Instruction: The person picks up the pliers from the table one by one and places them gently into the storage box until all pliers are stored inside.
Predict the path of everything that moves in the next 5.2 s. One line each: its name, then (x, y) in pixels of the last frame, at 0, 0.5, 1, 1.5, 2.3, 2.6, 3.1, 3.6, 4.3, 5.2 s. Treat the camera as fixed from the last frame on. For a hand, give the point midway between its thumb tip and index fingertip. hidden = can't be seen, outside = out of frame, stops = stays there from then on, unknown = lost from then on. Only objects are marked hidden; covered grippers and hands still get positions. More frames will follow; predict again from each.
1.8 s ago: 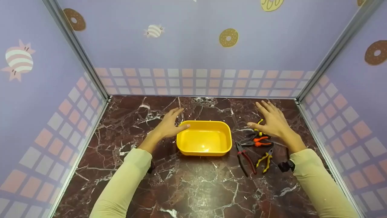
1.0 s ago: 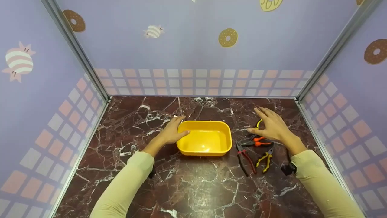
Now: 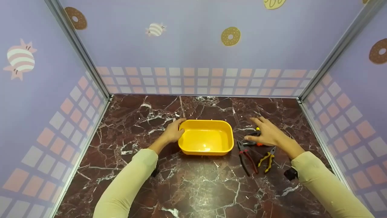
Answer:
right hand: (245, 125) (243, 132) (241, 141) (241, 146) (240, 154) stops

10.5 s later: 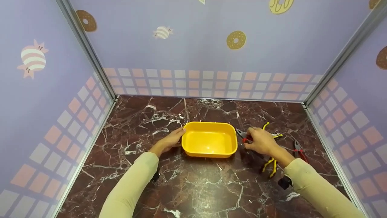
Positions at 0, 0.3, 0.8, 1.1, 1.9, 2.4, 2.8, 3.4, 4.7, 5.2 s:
red and black combination pliers: (249, 140) (249, 139) (246, 138) (243, 138) (236, 138) (233, 136) (231, 137) (227, 136) (221, 136) (218, 136)
right hand: (244, 138) (243, 137) (241, 136) (237, 135) (230, 135) (228, 134) (225, 134) (222, 133) (217, 133) (212, 134)

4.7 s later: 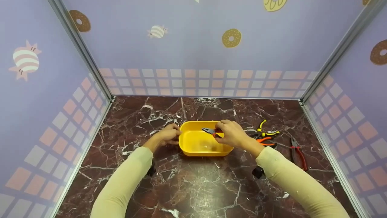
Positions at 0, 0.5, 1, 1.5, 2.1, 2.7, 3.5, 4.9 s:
red and black combination pliers: (218, 134) (215, 135) (212, 135) (210, 140) (211, 143) stops
right hand: (214, 131) (209, 132) (207, 134) (205, 138) (206, 141) stops

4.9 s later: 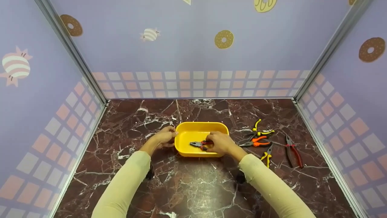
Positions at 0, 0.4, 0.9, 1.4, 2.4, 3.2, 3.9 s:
right hand: (204, 144) (204, 143) (204, 143) (204, 144) (204, 143) (205, 139) (220, 134)

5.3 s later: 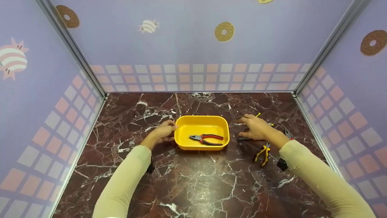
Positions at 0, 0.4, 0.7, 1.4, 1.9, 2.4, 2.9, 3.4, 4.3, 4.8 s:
right hand: (236, 126) (243, 128) (247, 130) (251, 130) (254, 131) (255, 134) stops

